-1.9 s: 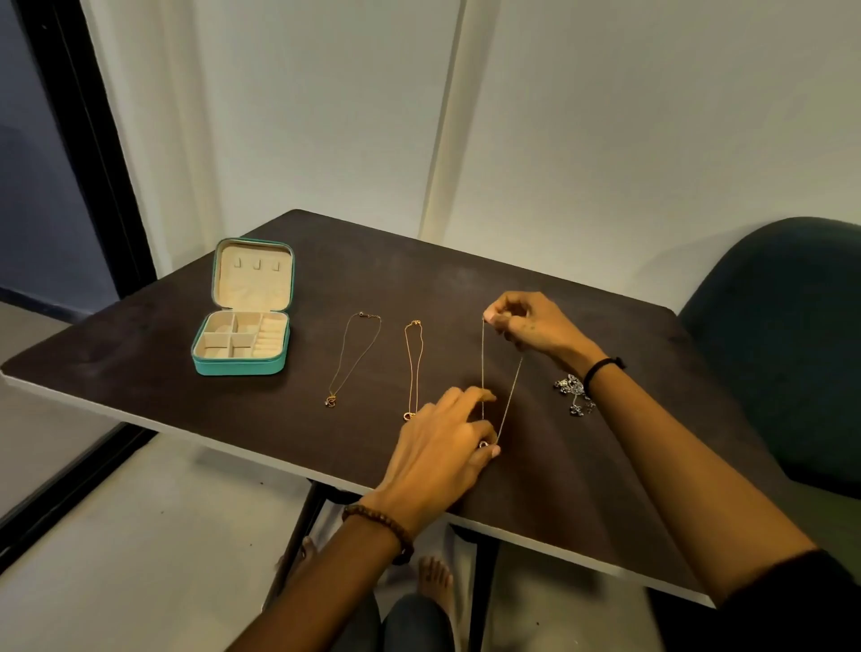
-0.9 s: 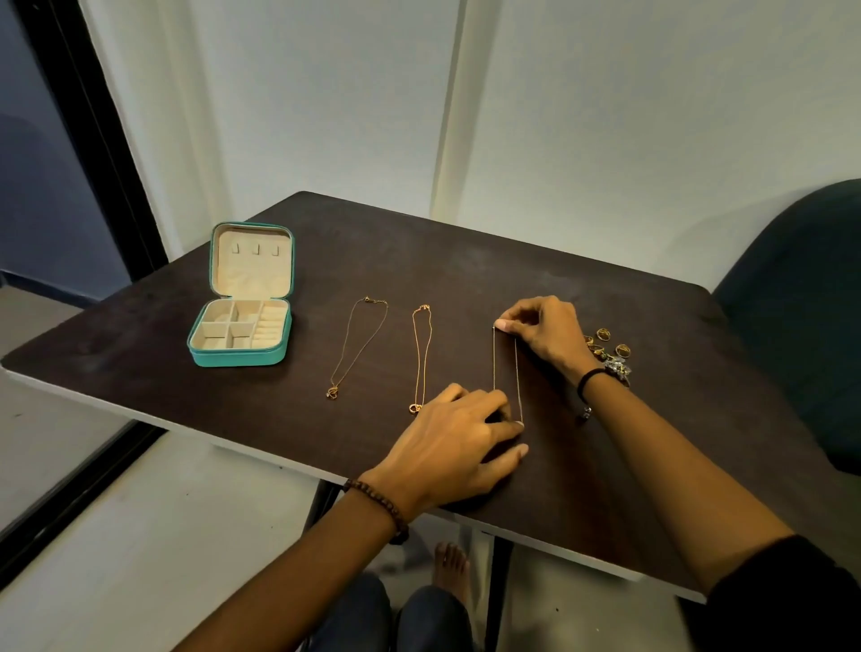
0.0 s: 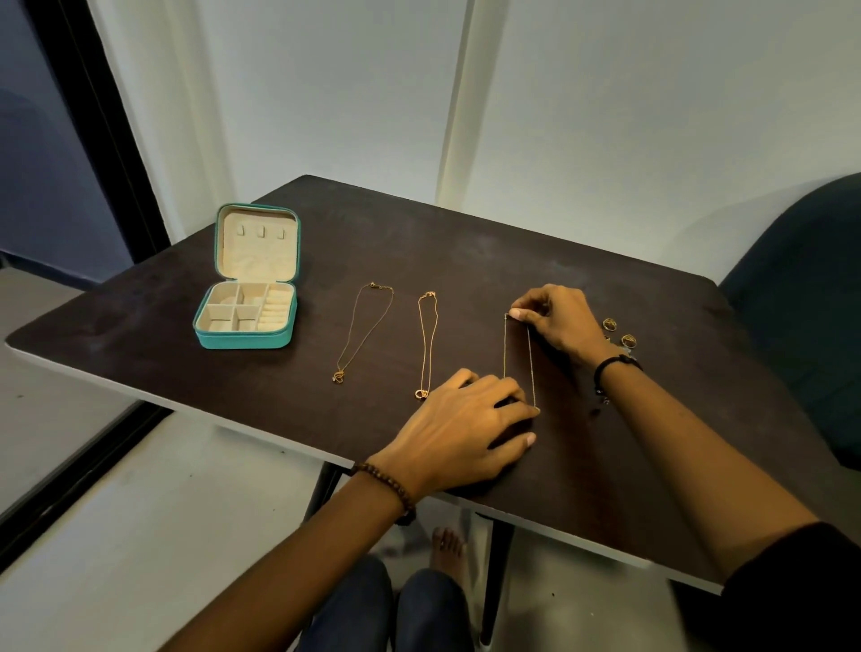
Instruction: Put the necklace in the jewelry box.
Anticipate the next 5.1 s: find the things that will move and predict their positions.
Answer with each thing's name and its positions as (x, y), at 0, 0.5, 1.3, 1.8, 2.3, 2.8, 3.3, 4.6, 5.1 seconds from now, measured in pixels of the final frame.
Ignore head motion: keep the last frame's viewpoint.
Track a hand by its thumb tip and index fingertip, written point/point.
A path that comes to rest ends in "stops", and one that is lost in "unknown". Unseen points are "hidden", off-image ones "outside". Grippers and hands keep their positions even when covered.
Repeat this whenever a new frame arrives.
rose gold necklace with ring pendant: (428, 344) (428, 344) (420, 347) (397, 346) (397, 337) (424, 300) (428, 292) (444, 313) (436, 325)
left hand: (534, 431)/(538, 404) (492, 399)/(498, 383) (410, 363)/(414, 353) (384, 326)/(383, 298) (416, 296)/(424, 293) (402, 338)/(403, 328) (381, 329)/(390, 326) (433, 386)/(451, 372) (442, 382)/(443, 373)
right hand: (514, 311)/(515, 309) (488, 300)/(496, 308) (433, 300)/(439, 307) (429, 266)/(420, 267) (444, 239)/(434, 228) (481, 190)/(462, 177) (533, 198)/(516, 192) (478, 226)/(472, 221) (468, 258)/(466, 262)

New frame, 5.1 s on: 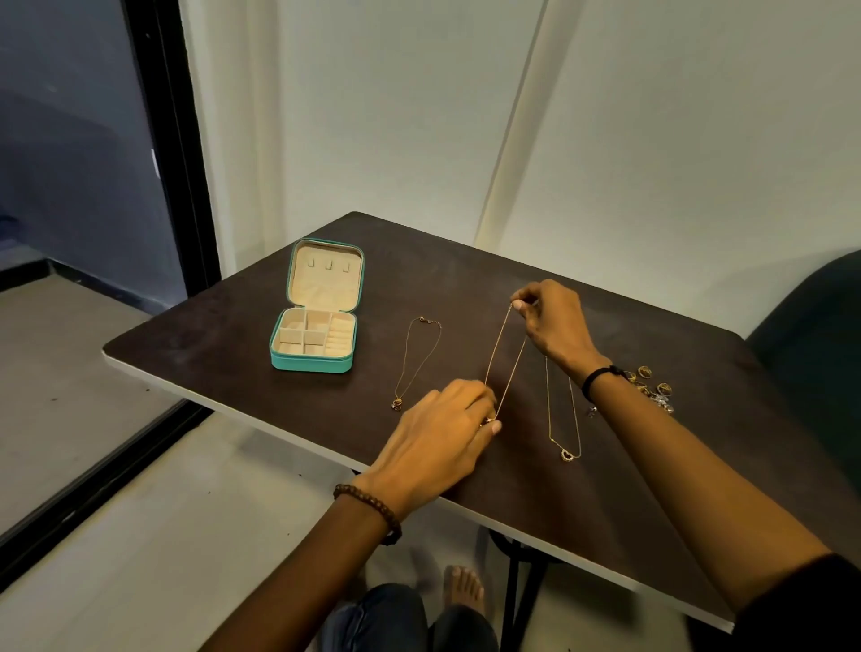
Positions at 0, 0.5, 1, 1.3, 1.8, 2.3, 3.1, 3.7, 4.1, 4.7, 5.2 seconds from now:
rose gold necklace with ring pendant: (504, 363) (499, 376) (498, 383) (500, 387) (501, 385) (501, 384) (499, 395) stops
fine gold necklace with small dark pendant: (417, 360) (417, 360) (417, 360) (417, 360) (417, 360) (417, 360) (417, 360) (390, 340) (373, 340) (335, 336) (322, 356)
left hand: (503, 416)/(500, 407) (481, 431)/(485, 420) (502, 437)/(498, 433) (507, 446)/(509, 432) (507, 443)/(508, 431) (506, 441)/(504, 430) (471, 402)/(471, 385) (428, 381)/(422, 358) (414, 364)/(418, 352) (413, 360)/(418, 356) (402, 372)/(405, 384)
right hand: (517, 300)/(515, 304) (509, 323)/(507, 325) (501, 331)/(500, 332) (495, 332)/(497, 334) (498, 331)/(500, 331) (501, 329)/(502, 328) (471, 311)/(475, 318) (427, 320)/(432, 325) (436, 311)/(432, 307) (456, 263)/(437, 255) (460, 266)/(443, 259)

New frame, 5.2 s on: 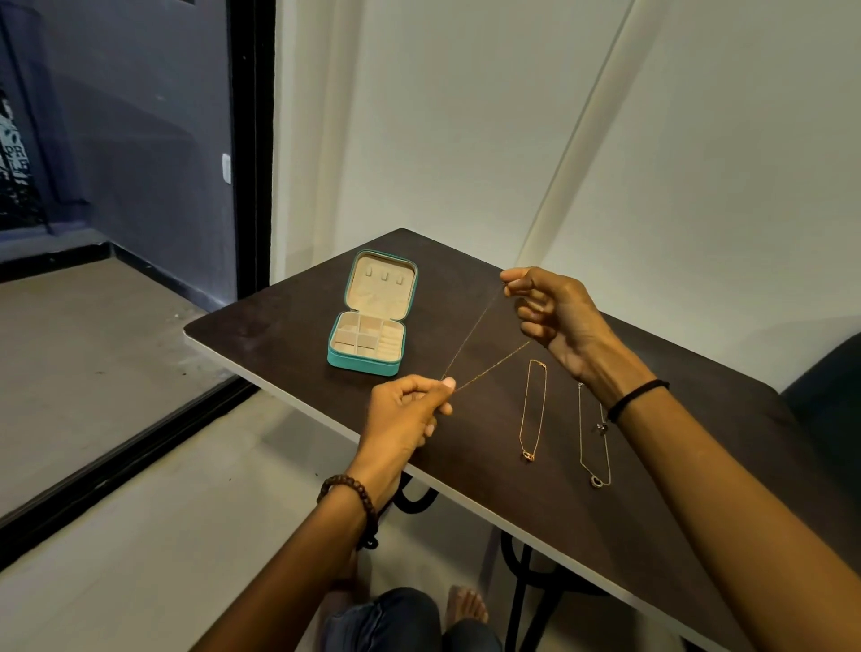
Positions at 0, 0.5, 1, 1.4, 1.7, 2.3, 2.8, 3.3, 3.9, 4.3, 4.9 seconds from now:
fine gold necklace with small dark pendant: (486, 344) (484, 346) (483, 364) (475, 366) (471, 368) (480, 383) (666, 504) hidden hidden hidden hidden
left hand: (451, 381)/(451, 393) (433, 395)/(436, 411) (447, 413)/(433, 400) (457, 408)/(453, 394) (465, 425)/(451, 406) (448, 392)/(448, 376) (507, 352)/(507, 368) (576, 348)/(590, 362) (463, 357)/(465, 331) (527, 411)/(525, 391) (577, 415)/(611, 507)
right hand: (514, 290)/(500, 281) (525, 278)/(514, 265) (507, 308)/(501, 310) (487, 328)/(486, 331) (482, 331)/(482, 335) (477, 321)/(483, 334) (524, 319)/(517, 358) (633, 403)/(633, 467) (648, 453)/(634, 459) (581, 463)/(555, 470) (616, 448)/(588, 472)

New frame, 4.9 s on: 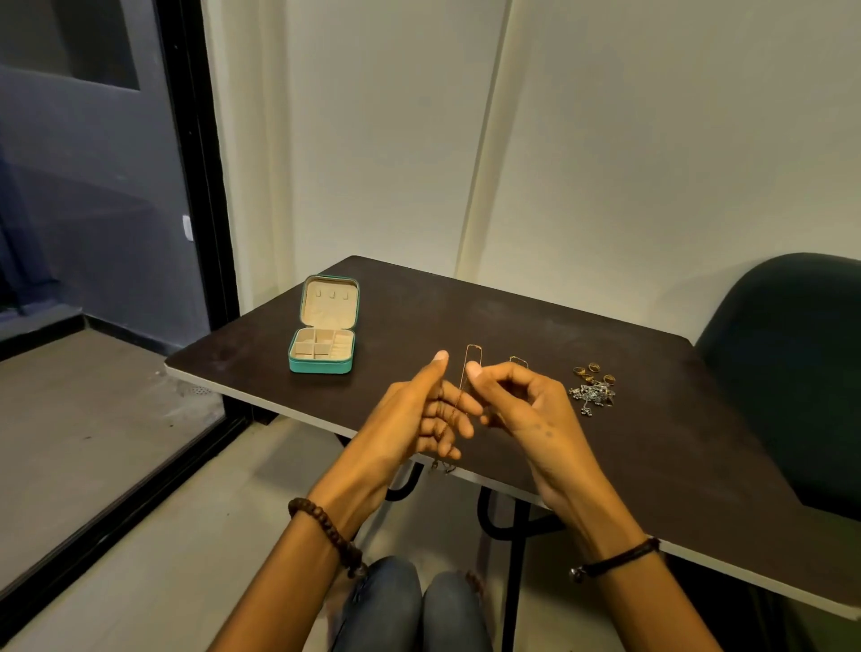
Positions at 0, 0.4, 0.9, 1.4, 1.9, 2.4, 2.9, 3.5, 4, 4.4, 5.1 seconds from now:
fine gold necklace with small dark pendant: (447, 437) (448, 448) (451, 427) (423, 419) (361, 345) (327, 297) (317, 289) (306, 295) (310, 302) (309, 302) (315, 307)
left hand: (447, 351)/(482, 411) (435, 365)/(471, 406) (431, 370)/(432, 396) (416, 368)/(413, 391) (347, 312)/(361, 321) (274, 306)/(276, 300) (293, 293)/(304, 299) (298, 298)/(306, 299) stops
right hand: (472, 367)/(465, 391) (467, 382)/(467, 396) (467, 396)/(461, 397) (429, 385)/(421, 400) (370, 304)/(365, 312) (323, 252)/(324, 264) (313, 250)/(313, 259) (302, 255)/(303, 260) (304, 265)/(305, 267) (306, 267)/(306, 268) (316, 284)/(321, 280)

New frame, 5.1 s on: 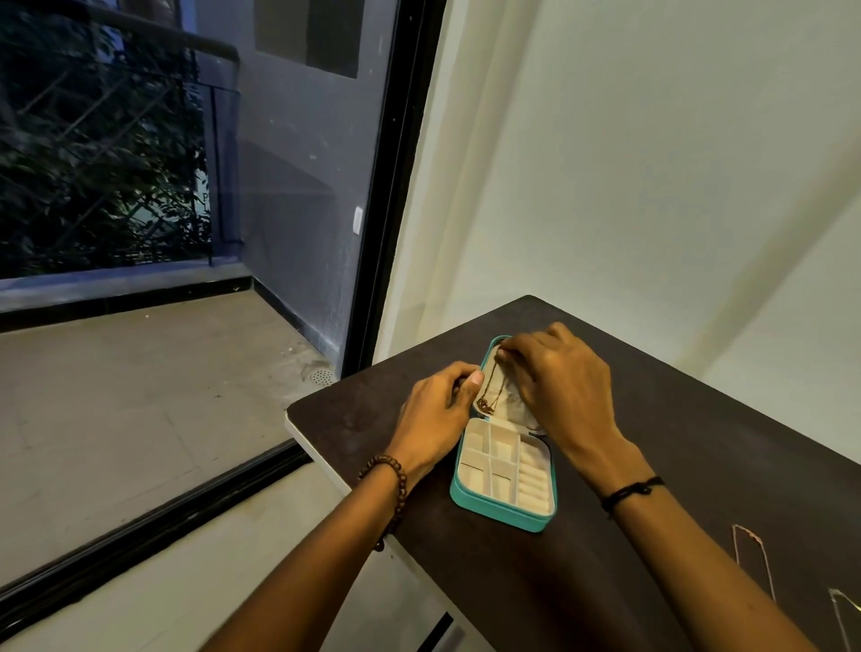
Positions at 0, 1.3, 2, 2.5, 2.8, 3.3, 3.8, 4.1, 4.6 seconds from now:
rose gold necklace with ring pendant: (755, 565) (755, 565) (755, 565) (755, 565) (751, 639) (732, 630) (758, 650) outside outside
left hand: (482, 370)/(484, 372) (481, 371)/(483, 371) (481, 387)/(486, 371) (686, 504)/(704, 504) (742, 541)/(729, 521) (749, 520)/(736, 514) (771, 567)/(762, 556) (816, 550)/(833, 570) outside
right hand: (509, 355)/(517, 350) (511, 355)/(516, 344) (522, 456)/(527, 440) (670, 544)/(674, 531) (762, 555)/(770, 556) (760, 541)/(773, 556) (794, 568)/(799, 565) outside/(854, 580) outside

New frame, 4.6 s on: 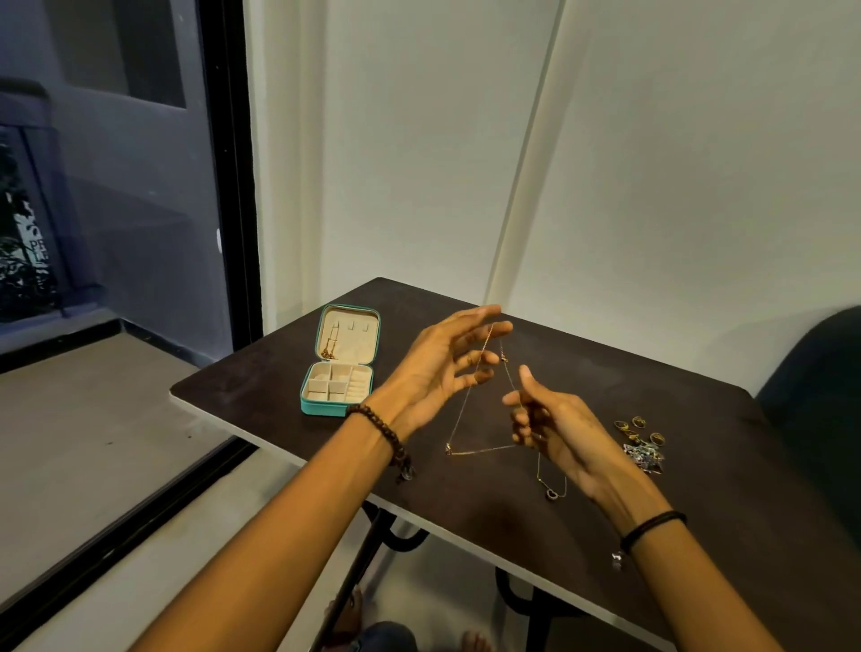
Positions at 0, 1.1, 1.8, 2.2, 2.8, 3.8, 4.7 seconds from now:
rose gold necklace with ring pendant: (484, 399) (487, 440) (506, 448) (500, 448) (488, 445) (392, 386) (339, 334)
left hand: (486, 313)/(503, 312) (472, 354)/(484, 356) (502, 347)/(519, 378) (487, 354)/(507, 380) (479, 377)/(479, 405) (394, 345)/(399, 362) (298, 317)/(308, 327)
right hand: (518, 369)/(498, 402) (497, 388)/(491, 397) (513, 389)/(504, 409) (523, 385)/(524, 404) (496, 392)/(478, 415) (402, 347)/(395, 358) (346, 290)/(344, 300)

